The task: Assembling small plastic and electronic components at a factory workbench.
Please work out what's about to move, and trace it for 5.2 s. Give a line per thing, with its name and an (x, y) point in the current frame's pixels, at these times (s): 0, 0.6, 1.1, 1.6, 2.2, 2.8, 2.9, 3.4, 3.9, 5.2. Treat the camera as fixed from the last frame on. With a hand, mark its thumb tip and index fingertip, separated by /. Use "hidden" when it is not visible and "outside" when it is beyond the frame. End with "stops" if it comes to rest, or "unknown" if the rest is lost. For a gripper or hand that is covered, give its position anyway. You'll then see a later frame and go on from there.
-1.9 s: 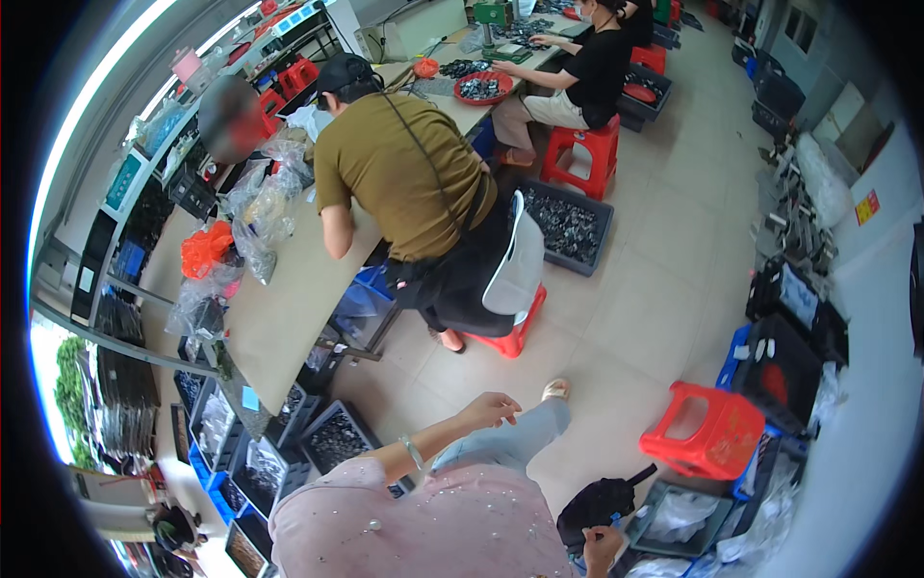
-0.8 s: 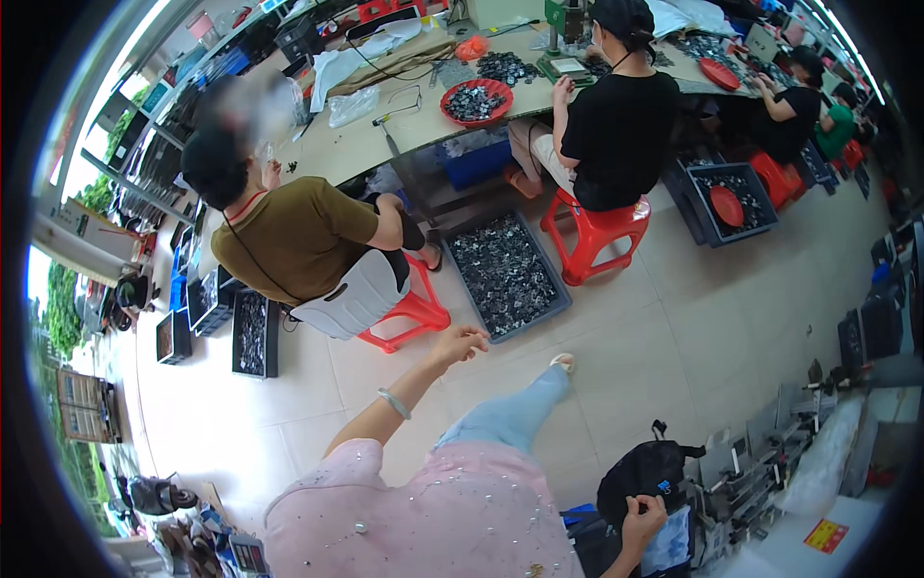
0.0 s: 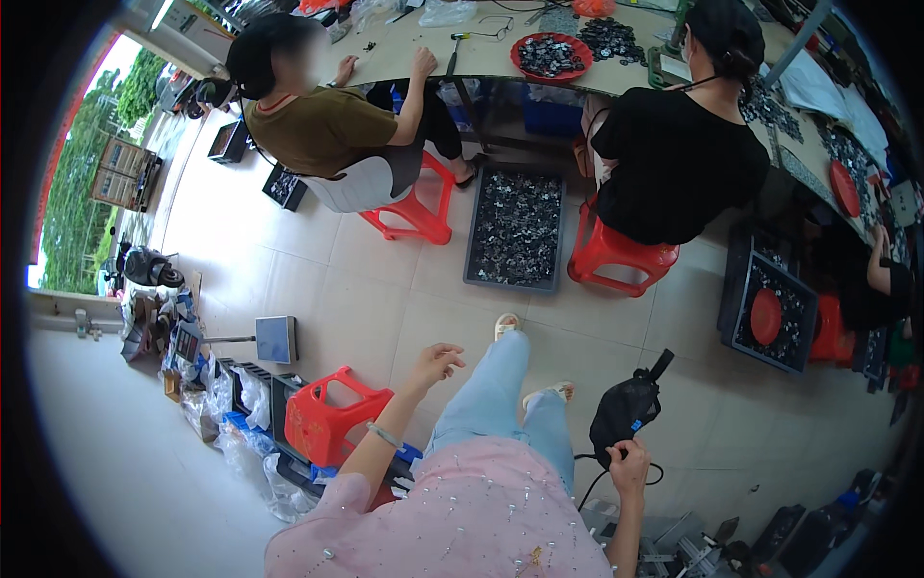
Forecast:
black cap with blue tag: (624, 413) (553, 281) (540, 210) (525, 228) (525, 225) (507, 188) stops
small metal hinge assembly: hidden hidden hidden (530, 59) (474, 180) (475, 175) (473, 164) (475, 183) (480, 189) (481, 197)
left hand: (456, 356)/(464, 355) (465, 152)/(470, 151) (519, 64)/(518, 57) (532, 62)/(529, 57) (469, 178)/(470, 178) (473, 174)/(473, 173) (473, 163)/(474, 160) (477, 186)/(474, 181) (479, 192)/(476, 188) (481, 193)/(485, 197)
right hand: (612, 450)/(618, 451) (566, 340)/(573, 338) (538, 273)/(542, 273) (516, 268)/(520, 269) (524, 257)/(526, 259) (509, 209)/(511, 213) (506, 187)/(507, 191) (485, 181)/(485, 182) (488, 193)/(491, 191) (486, 201)/(491, 196)

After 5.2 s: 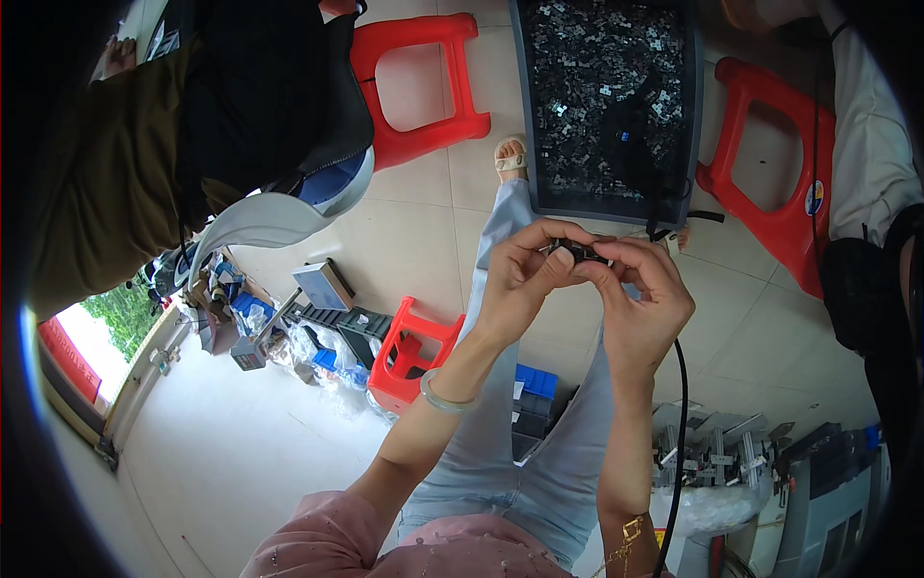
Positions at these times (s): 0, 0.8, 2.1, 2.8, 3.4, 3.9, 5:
small metal hinge assembly: (575, 253) (556, 231) outside outside outside outside outside
left hand: (573, 254)/(584, 237) (537, 223)/(567, 218) outside outside outside outside outside
right hand: (589, 261)/(605, 245) (562, 244)/(583, 226) outside outside outside outside outside

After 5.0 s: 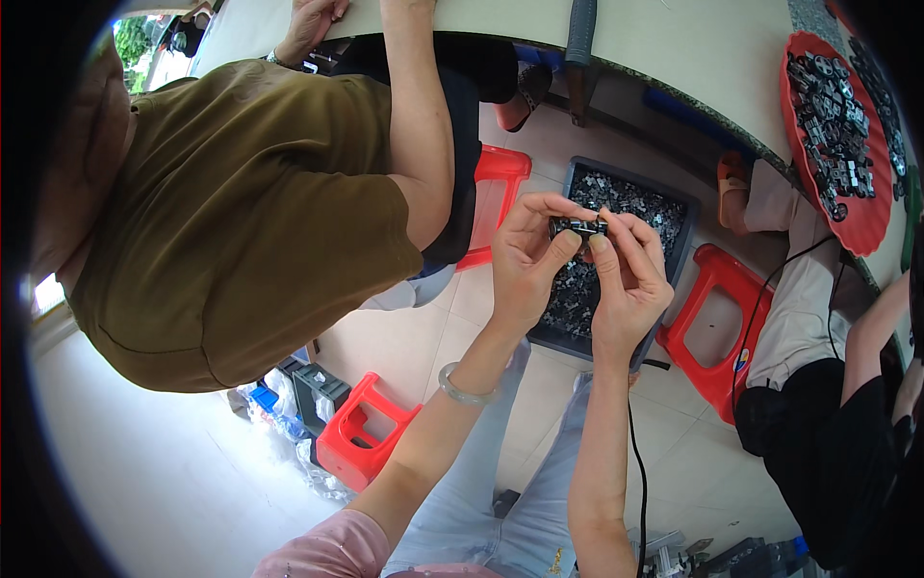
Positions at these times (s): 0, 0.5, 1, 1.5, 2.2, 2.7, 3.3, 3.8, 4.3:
small metal hinge assembly: (579, 228) (584, 236) (582, 242) (543, 294) (572, 295) (597, 248) (645, 222) stops
tiny black-headed pin: hidden (603, 223) (597, 226) hidden hidden hidden hidden (699, 141) hidden
left hand: (580, 234)/(569, 206) (584, 242)/(578, 215) (585, 241)/(585, 225) (546, 284)/(550, 279) (571, 288)/(576, 286) (601, 243)/(606, 240) (677, 194)/(672, 189) (701, 141)/(704, 140) (697, 146)/(703, 139)
right hand: (596, 239)/(609, 212) (604, 242)/(616, 216) (601, 241)/(607, 218) (633, 289)/(632, 280) (695, 234)/(708, 230) (685, 198)/(689, 191) (652, 219)/(649, 216) (644, 212)/(637, 217) (643, 212)/(637, 218)

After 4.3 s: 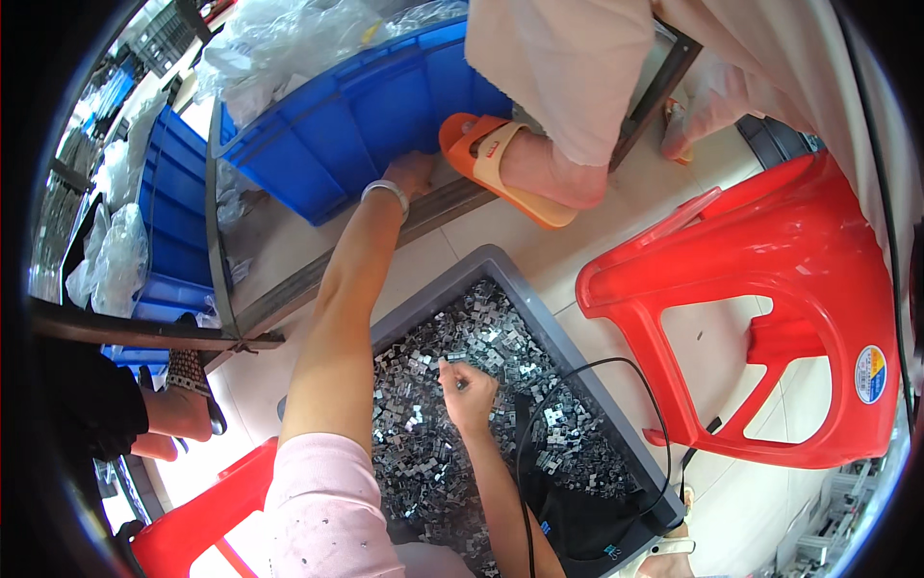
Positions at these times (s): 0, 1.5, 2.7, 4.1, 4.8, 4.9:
small metal hinge assembly: (458, 380) outside outside hidden hidden hidden
left hand: (423, 192)/(421, 175) outside outside unknown
right hand: (442, 363)/(448, 376) outside outside unknown

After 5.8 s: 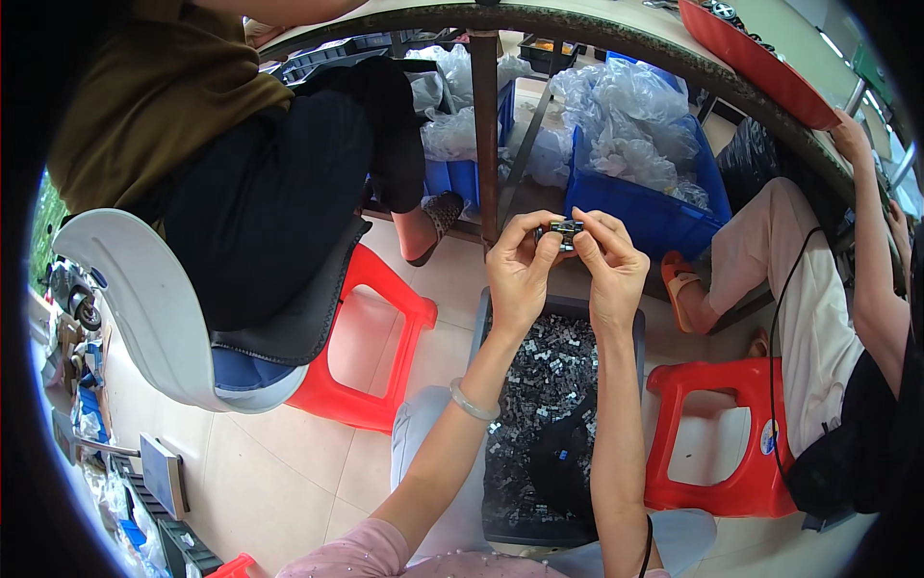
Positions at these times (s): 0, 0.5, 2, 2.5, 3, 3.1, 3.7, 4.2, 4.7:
small metal hinge assembly: (562, 234) (558, 238) (565, 243) (567, 244) (569, 247) (570, 246) (562, 250) (576, 253) (577, 282)
left hand: (557, 233)/(558, 219) (562, 239)/(561, 223) (564, 243)/(562, 230) (563, 243)/(562, 232) (571, 247)/(567, 232) (572, 248)/(567, 232) (565, 241)/(567, 236) (587, 255)/(588, 244) (585, 271)/(597, 272)
right hand: (575, 237)/(581, 212) (578, 238)/(581, 214) (580, 242)/(584, 222) (582, 245)/(586, 226) (584, 246)/(588, 228) (585, 246)/(590, 229) (580, 255)/(587, 238) (602, 253)/(604, 242) (614, 274)/(612, 266)

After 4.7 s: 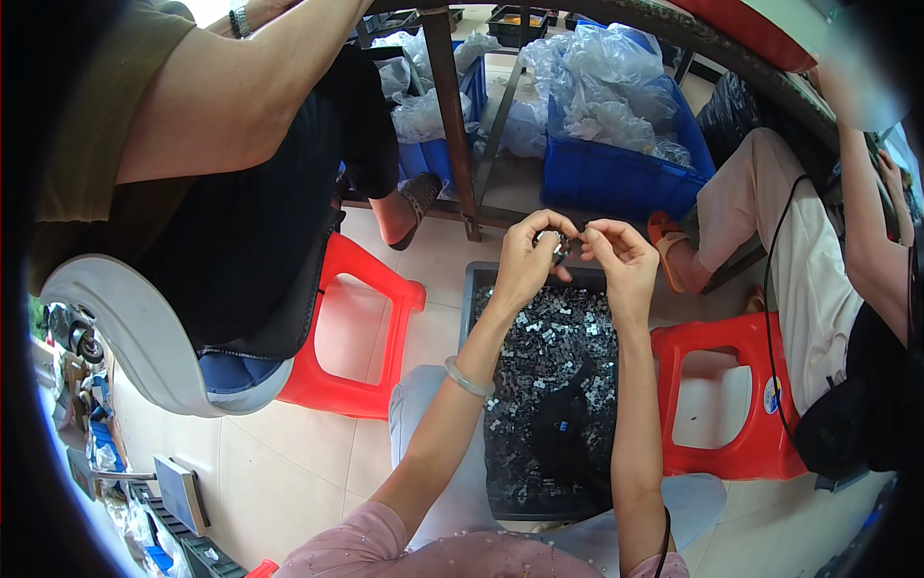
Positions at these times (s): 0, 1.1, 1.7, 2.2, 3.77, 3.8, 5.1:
small metal hinge assembly: (554, 246) hidden (574, 420) (567, 421) (566, 411) (565, 411) hidden
tiny black-headed pin: (580, 237) (606, 351) hidden hidden hidden hidden (587, 368)
left hand: (562, 234)/(575, 233) (594, 349)/(596, 343) (588, 380)/(584, 396) (585, 384)/(578, 400) (588, 373)/(589, 385) (589, 374)/(590, 385) (574, 375)/(582, 360)
right hand: (592, 234)/(590, 226) (607, 354)/(619, 345) (603, 390)/(614, 375) (602, 391)/(606, 372) (603, 373)/(607, 365) (603, 372)/(607, 363) (597, 365)/(591, 364)

